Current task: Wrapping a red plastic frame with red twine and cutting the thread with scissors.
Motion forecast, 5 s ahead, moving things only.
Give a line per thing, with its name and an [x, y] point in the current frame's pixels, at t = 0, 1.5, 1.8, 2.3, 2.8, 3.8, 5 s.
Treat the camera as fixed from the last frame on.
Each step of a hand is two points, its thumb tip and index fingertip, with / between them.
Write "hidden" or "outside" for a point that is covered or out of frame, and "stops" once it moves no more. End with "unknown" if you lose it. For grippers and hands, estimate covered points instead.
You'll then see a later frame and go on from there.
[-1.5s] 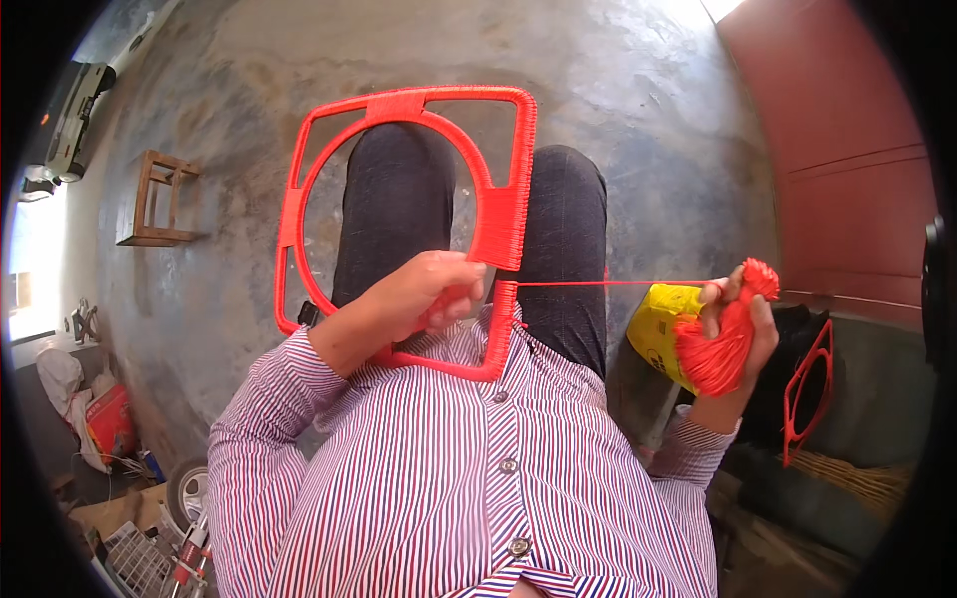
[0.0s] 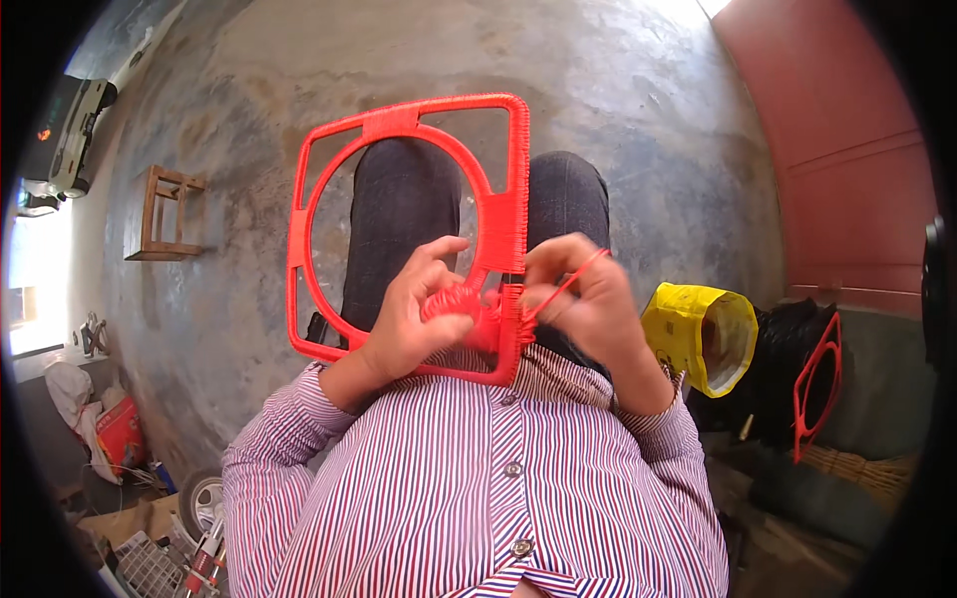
bundle of red twine: [464, 317] [750, 301] [588, 313] [681, 327] [638, 314] [445, 292] [760, 300]
left hand: [462, 329]/[461, 294] [472, 290]/[472, 254] [488, 280]/[496, 273] [498, 266]/[502, 283] [488, 269]/[505, 289] [429, 280]/[459, 256] [475, 285]/[489, 261]
right hand: [521, 297]/[525, 268] [786, 283]/[774, 267] [569, 309]/[560, 274] [692, 299]/[687, 288] [639, 282]/[637, 272] [529, 317]/[517, 309] [802, 327]/[795, 280]

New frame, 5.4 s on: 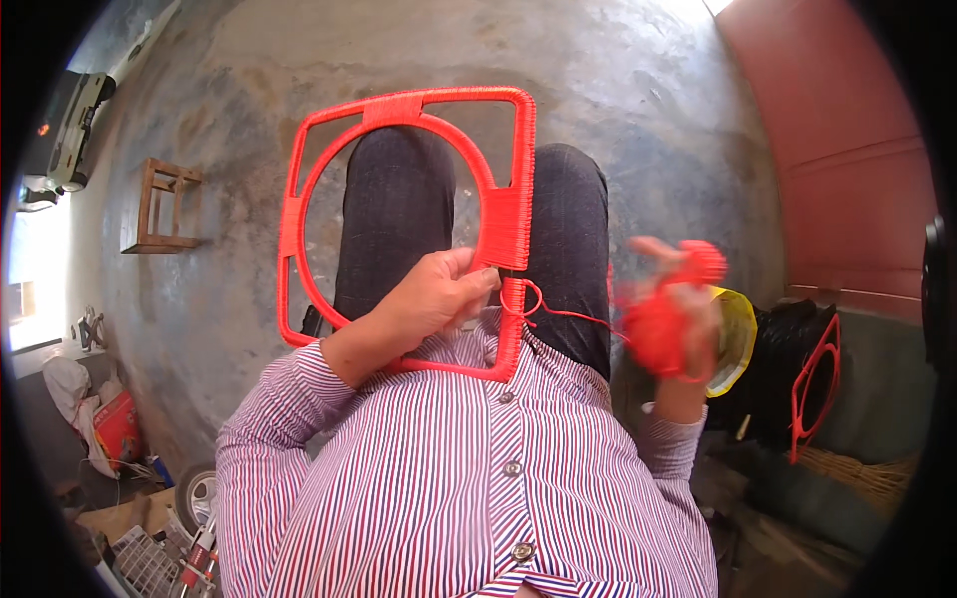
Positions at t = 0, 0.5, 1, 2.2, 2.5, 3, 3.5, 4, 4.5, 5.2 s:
bundle of red twine: [668, 309] [648, 326] [771, 303] [535, 338] [475, 301] [458, 303] [680, 246] [595, 311] [631, 306] [654, 302]
left hand: [499, 272]/[504, 280] [497, 269]/[496, 287] [482, 265]/[486, 266] [475, 340]/[467, 319] [464, 297]/[442, 295] [461, 295]/[456, 281] [456, 284]/[456, 268] [490, 277]/[492, 252] [494, 268]/[502, 277] [489, 258]/[506, 289]
right hand: [678, 285]/[667, 249] [658, 312]/[644, 298] [804, 280]/[794, 275] [560, 278]/[597, 190] [484, 329]/[491, 269] [467, 331]/[481, 291] [754, 246]/[720, 209] [598, 297]/[589, 269] [662, 287]/[645, 262] [674, 267]/[662, 254]

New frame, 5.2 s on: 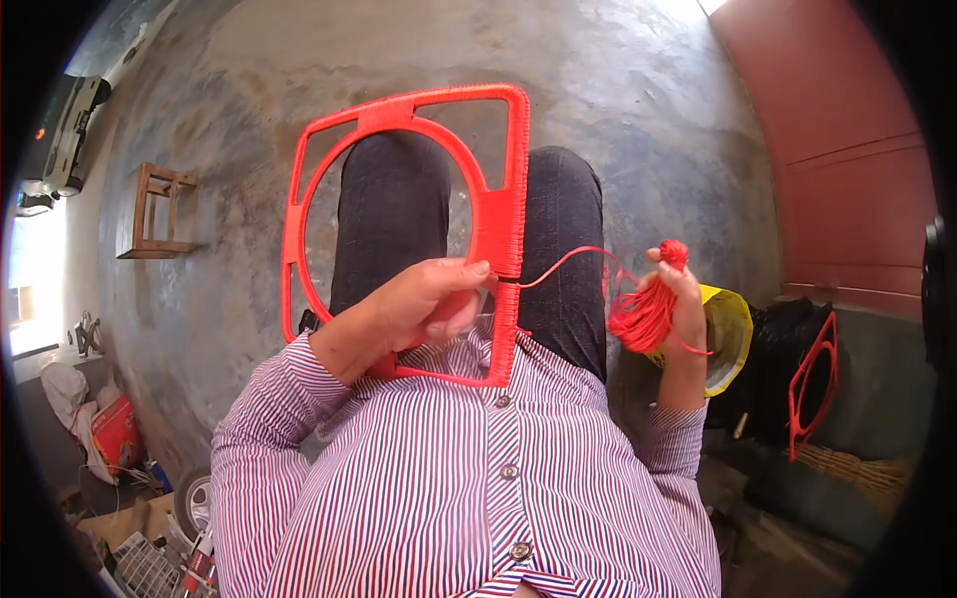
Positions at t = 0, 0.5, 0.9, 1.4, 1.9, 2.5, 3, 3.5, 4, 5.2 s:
bundle of red twine: [648, 303] [502, 218] [429, 271] [427, 286] [447, 328] [586, 245] [751, 293] [654, 324] [783, 322] [532, 335]
left hand: [483, 262]/[500, 293] [424, 235]/[462, 240] [421, 268]/[448, 237] [429, 307]/[444, 261] [469, 350]/[475, 294] [450, 324]/[467, 251] [476, 300]/[487, 257] [491, 273]/[500, 288] [479, 268]/[488, 278] [475, 346]/[483, 305]
right hand: [668, 268]/[655, 256] [511, 312]/[487, 283] [533, 265]/[522, 263] [540, 309]/[535, 290] [505, 341]/[498, 306] [613, 268]/[635, 229] [787, 283]/[774, 243] [663, 321]/[647, 295] [809, 296]/[798, 285] [521, 331]/[507, 242]

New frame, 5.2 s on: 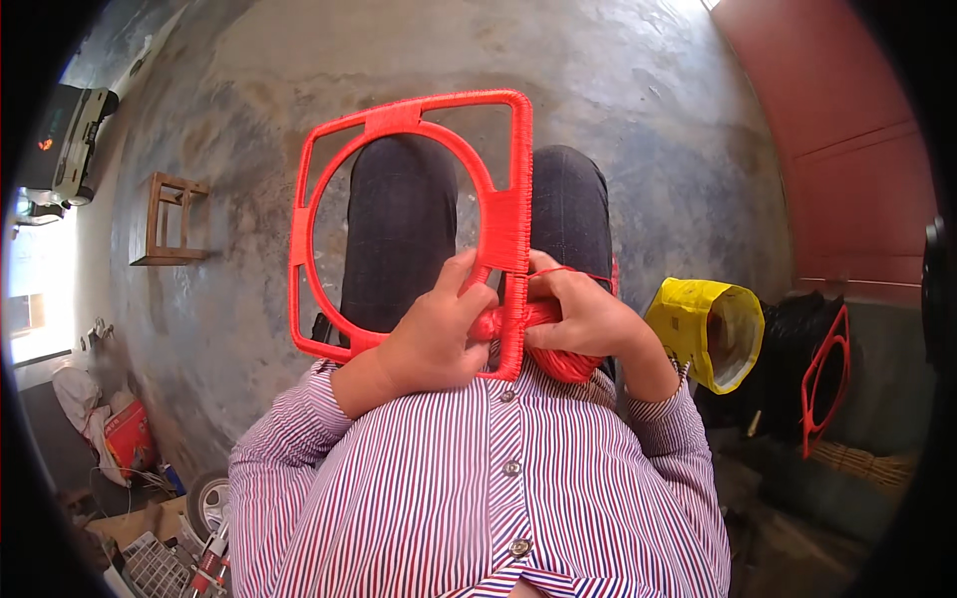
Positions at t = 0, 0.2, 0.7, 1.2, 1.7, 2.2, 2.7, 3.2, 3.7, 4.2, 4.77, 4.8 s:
bundle of red twine: [541, 332] [531, 333] [470, 298] [482, 298] [616, 225] [710, 283] [614, 287] [596, 312] [610, 320] [668, 225] [456, 268] [454, 269]
left hand: [485, 344]/[492, 303] [477, 352]/[475, 321] [487, 304]/[473, 278] [461, 296]/[465, 287] [461, 289]/[466, 278] [495, 283]/[496, 257] [497, 273]/[509, 275] [503, 271]/[512, 281] [507, 275]/[512, 291] [443, 245]/[459, 257] [443, 257]/[476, 232] [442, 258]/[475, 232]
right hand: [530, 329]/[515, 241] [557, 263]/[560, 213] [486, 331]/[503, 294] [481, 325]/[498, 288] [670, 213]/[658, 193] [738, 255]/[719, 232] [636, 264]/[617, 249] [610, 280]/[601, 279] [632, 291]/[613, 281] [671, 216]/[687, 178] [549, 253]/[541, 256] [546, 257]/[537, 261]

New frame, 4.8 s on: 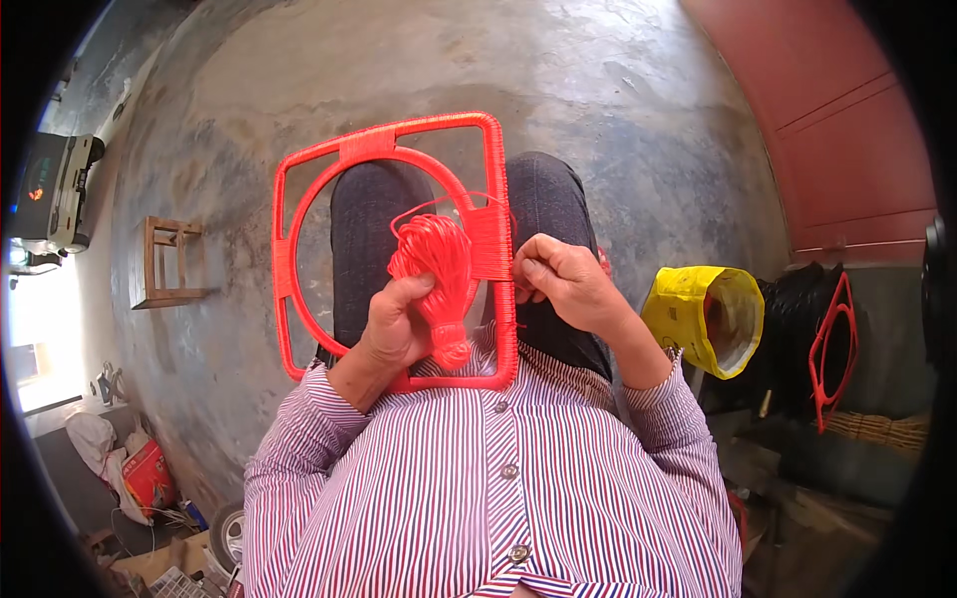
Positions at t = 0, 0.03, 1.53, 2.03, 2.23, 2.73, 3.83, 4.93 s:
bundle of red twine: [437, 287] [435, 288] [496, 322] [544, 288] [543, 274] [596, 222] [604, 314] [623, 359]
left hand: [422, 278]/[453, 249] [421, 279]/[452, 249] [450, 336]/[460, 258] [456, 336]/[461, 252] [463, 337]/[465, 249] [460, 331]/[464, 252] [498, 285]/[506, 286] [486, 279]/[498, 293]
right hand: [528, 261]/[520, 265] [525, 265]/[518, 270] [550, 316]/[556, 287] [572, 293]/[571, 256] [568, 282]/[561, 248] [642, 236]/[660, 188] [592, 302]/[582, 277] [642, 367]/[626, 323]

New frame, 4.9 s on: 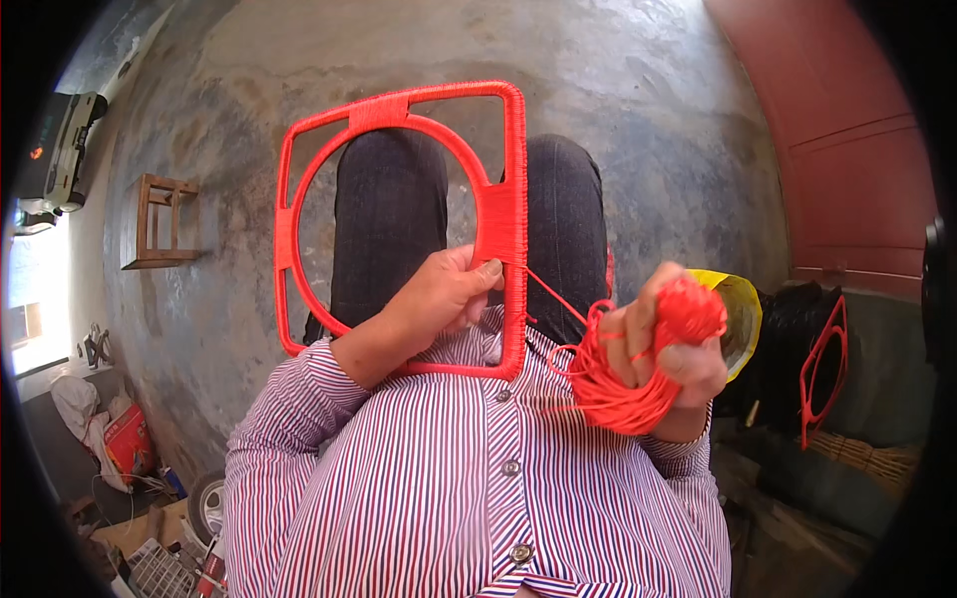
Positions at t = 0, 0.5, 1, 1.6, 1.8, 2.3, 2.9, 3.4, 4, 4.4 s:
red square frame with inner ring: [401, 230] [396, 234] [399, 233] [364, 177] [250, 186] [230, 205] [405, 212] [416, 232] [414, 231] [405, 232]
bundle of red twine: [643, 359] [684, 287] [795, 319] [613, 333] [630, 350] [642, 348] [531, 383] [536, 341] [521, 334] [478, 292]
left hand: [499, 260]/[509, 277] [490, 264]/[502, 278] [479, 266]/[492, 266] [369, 204]/[390, 196] [210, 208]/[261, 187] [179, 263]/[223, 250] [464, 249]/[488, 218] [457, 327]/[489, 264] [465, 345]/[463, 313] [471, 296]/[463, 257]
right hand: [662, 368]/[649, 322] [708, 245]/[700, 233] [822, 310]/[816, 296] [603, 345]/[577, 287] [636, 364]/[600, 301] [646, 362]/[611, 295] [513, 393]/[470, 337] [503, 334]/[483, 250] [567, 254]/[584, 182] [483, 331]/[504, 282]

